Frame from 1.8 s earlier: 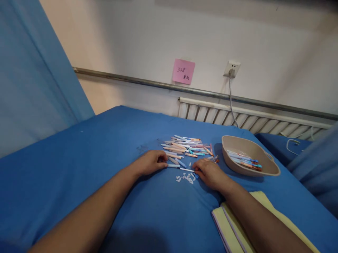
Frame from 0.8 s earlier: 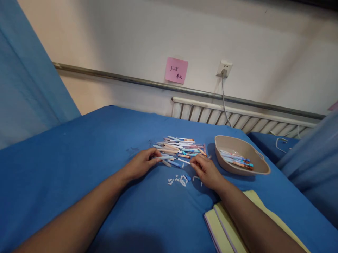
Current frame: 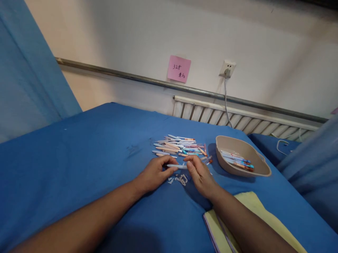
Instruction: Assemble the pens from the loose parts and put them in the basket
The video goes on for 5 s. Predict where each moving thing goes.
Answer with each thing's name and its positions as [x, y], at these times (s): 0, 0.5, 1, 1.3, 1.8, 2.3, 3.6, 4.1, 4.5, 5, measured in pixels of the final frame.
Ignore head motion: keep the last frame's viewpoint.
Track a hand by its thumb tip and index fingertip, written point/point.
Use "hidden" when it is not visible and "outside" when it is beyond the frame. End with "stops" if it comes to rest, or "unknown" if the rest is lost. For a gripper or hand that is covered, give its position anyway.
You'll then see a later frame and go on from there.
light blue pen barrel: [175, 166] [173, 170] [146, 144] [147, 145] [144, 141] [155, 149] [163, 166] [159, 168] [141, 140] [133, 137]
white pen refill: [185, 167] [182, 169] [181, 170] [179, 170] [175, 174] [191, 157] [193, 154] [192, 158] hidden hidden
left hand: [177, 168]/[178, 168] [169, 173]/[169, 174] [147, 150]/[145, 148] [145, 151]/[146, 150] [145, 146]/[149, 145] [156, 153]/[161, 153] [158, 167]/[170, 163] [152, 169]/[165, 165] [145, 144]/[148, 143] [139, 140]/[142, 141]
right hand: [188, 164]/[184, 162] [187, 165]/[189, 170] [190, 166]/[190, 170] [189, 168]/[188, 172] [187, 172]/[187, 176] [198, 160]/[196, 161] [200, 157]/[198, 158] [197, 161]/[195, 162] [180, 161]/[177, 161] [172, 161]/[167, 159]

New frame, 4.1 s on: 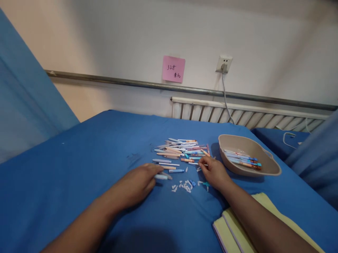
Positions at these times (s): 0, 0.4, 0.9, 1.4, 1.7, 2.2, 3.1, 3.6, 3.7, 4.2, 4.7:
light blue pen barrel: [161, 177] [140, 149] [132, 146] [143, 151] [150, 157] [156, 165] [156, 166] [159, 169] [157, 169] [156, 169] [156, 161]
white pen refill: [195, 164] hidden hidden hidden [203, 176] stops
white pen refill: hidden hidden hidden [176, 165] [178, 167] [176, 177] [175, 178] [174, 181] [173, 181] [174, 179] [179, 170]
left hand: [154, 180]/[168, 174] [145, 153]/[148, 151] [138, 149]/[141, 149] [149, 155]/[153, 154] [160, 161]/[162, 159] [170, 171]/[169, 167] [169, 170]/[169, 169] [171, 173]/[174, 171] [170, 172]/[173, 170] [170, 176]/[172, 169] [158, 161]/[161, 167]
right hand: [201, 164]/[199, 166] [183, 167]/[180, 167] [175, 167]/[169, 165] [181, 172]/[177, 166] [184, 180]/[180, 175] [182, 185]/[179, 183] [181, 186]/[179, 188] [178, 188]/[177, 191] [178, 188]/[177, 191] [178, 187]/[177, 189] [186, 179]/[182, 181]

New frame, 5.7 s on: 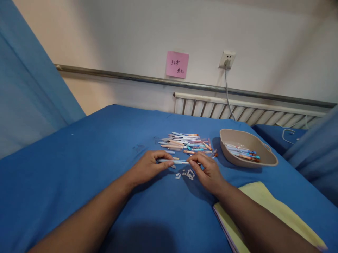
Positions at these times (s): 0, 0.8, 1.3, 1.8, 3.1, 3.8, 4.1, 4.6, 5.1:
light blue pen barrel: [168, 162] [176, 170] [174, 165] [173, 164] [172, 158] [175, 159] [175, 159] [175, 162] [173, 164]
white pen refill: [184, 162] [185, 156] [181, 149] [181, 149] [180, 148] [184, 155] [184, 156] hidden hidden
left hand: [174, 163]/[175, 164] [181, 164]/[183, 171] [179, 160]/[179, 164] [178, 159]/[178, 164] [176, 158]/[176, 159] [178, 161]/[176, 161] [178, 161]/[177, 162] [179, 164]/[176, 168] [181, 167]/[177, 168]
right hand: [192, 162]/[188, 164] [209, 147]/[199, 143] [209, 151]/[208, 153] [212, 162]/[213, 166] [192, 158]/[194, 158] [197, 152]/[195, 153] [196, 155]/[192, 156] [190, 164]/[187, 162] [188, 165]/[186, 164]

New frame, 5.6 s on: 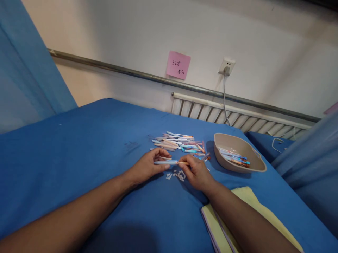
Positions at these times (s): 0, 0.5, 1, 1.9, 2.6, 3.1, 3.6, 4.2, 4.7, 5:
light blue pen barrel: [165, 162] [169, 163] [164, 165] [166, 159] [167, 158] [169, 160] [171, 165] [172, 165] [172, 165] [172, 168]
orange upper pen barrel: [183, 163] [183, 164] [180, 164] [175, 153] [176, 152] [177, 156] [180, 162] [180, 162] [180, 163] [180, 167]
teal pen clicker cap: hidden hidden hidden hidden hidden [198, 151] [193, 157] [194, 157] [191, 160] [190, 165]
left hand: [172, 165]/[169, 158] [169, 158]/[168, 168] [171, 168]/[170, 170] [170, 155]/[172, 164] [172, 156]/[172, 163] [172, 158]/[172, 167] [174, 165]/[171, 174] [174, 165]/[169, 175] [174, 166]/[169, 175] [174, 169]/[169, 177]
right hand: [181, 165]/[179, 165] [182, 165]/[179, 165] [186, 161]/[186, 150] [204, 177]/[202, 174] [203, 157]/[202, 153] [198, 152]/[198, 148] [194, 158]/[194, 153] [195, 159]/[195, 154] [192, 162]/[192, 160] [192, 162]/[198, 171]

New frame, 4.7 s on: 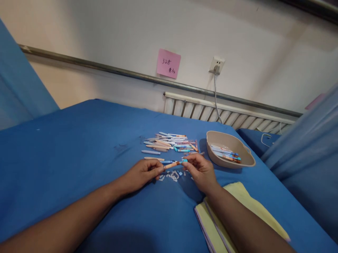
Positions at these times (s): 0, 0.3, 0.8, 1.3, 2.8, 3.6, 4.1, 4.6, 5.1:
left hand: [166, 168]/[161, 178] [166, 172]/[162, 180] [167, 172]/[164, 180] [171, 177]/[170, 180] [224, 147]/[221, 147] [159, 139]/[157, 140] [146, 149]/[146, 150] [142, 147]/[144, 146] [138, 146]/[143, 144]
right hand: [184, 164]/[184, 162] [184, 163]/[190, 172] [191, 162]/[187, 158] [184, 163]/[187, 170] [178, 170]/[170, 157] [191, 153]/[188, 158] [190, 161]/[188, 160] [183, 163]/[180, 162] [165, 152]/[159, 148]

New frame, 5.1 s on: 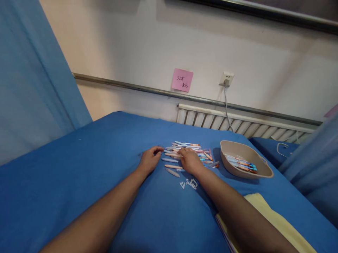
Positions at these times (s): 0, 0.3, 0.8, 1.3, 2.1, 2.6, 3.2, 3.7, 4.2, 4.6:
peach pen barrel: hidden [176, 163] [180, 167] [186, 163] stops
pale grey pen barrel: [173, 173] [173, 173] [173, 173] [173, 173] [173, 173] [173, 173] [174, 172] [173, 160] [170, 157] [170, 154]
white pen refill: hidden hidden hidden hidden hidden [195, 154] [193, 165] [195, 161] [196, 159] [194, 154]
left hand: [161, 152]/[164, 150] [162, 153]/[165, 151] [175, 165]/[179, 161] [175, 165]/[178, 166] [173, 160]/[174, 161] [171, 159]/[173, 161] [175, 172]/[174, 171] [174, 161]/[176, 158] [173, 160]/[171, 157] [172, 158]/[171, 156]
right hand: [184, 158]/[178, 154] [184, 164]/[179, 162] [186, 173]/[181, 174] [196, 160]/[193, 160] [203, 164]/[200, 165] [200, 156]/[198, 157] [199, 165]/[197, 168] [200, 163]/[199, 166] [201, 160]/[200, 162] [199, 157]/[196, 157]

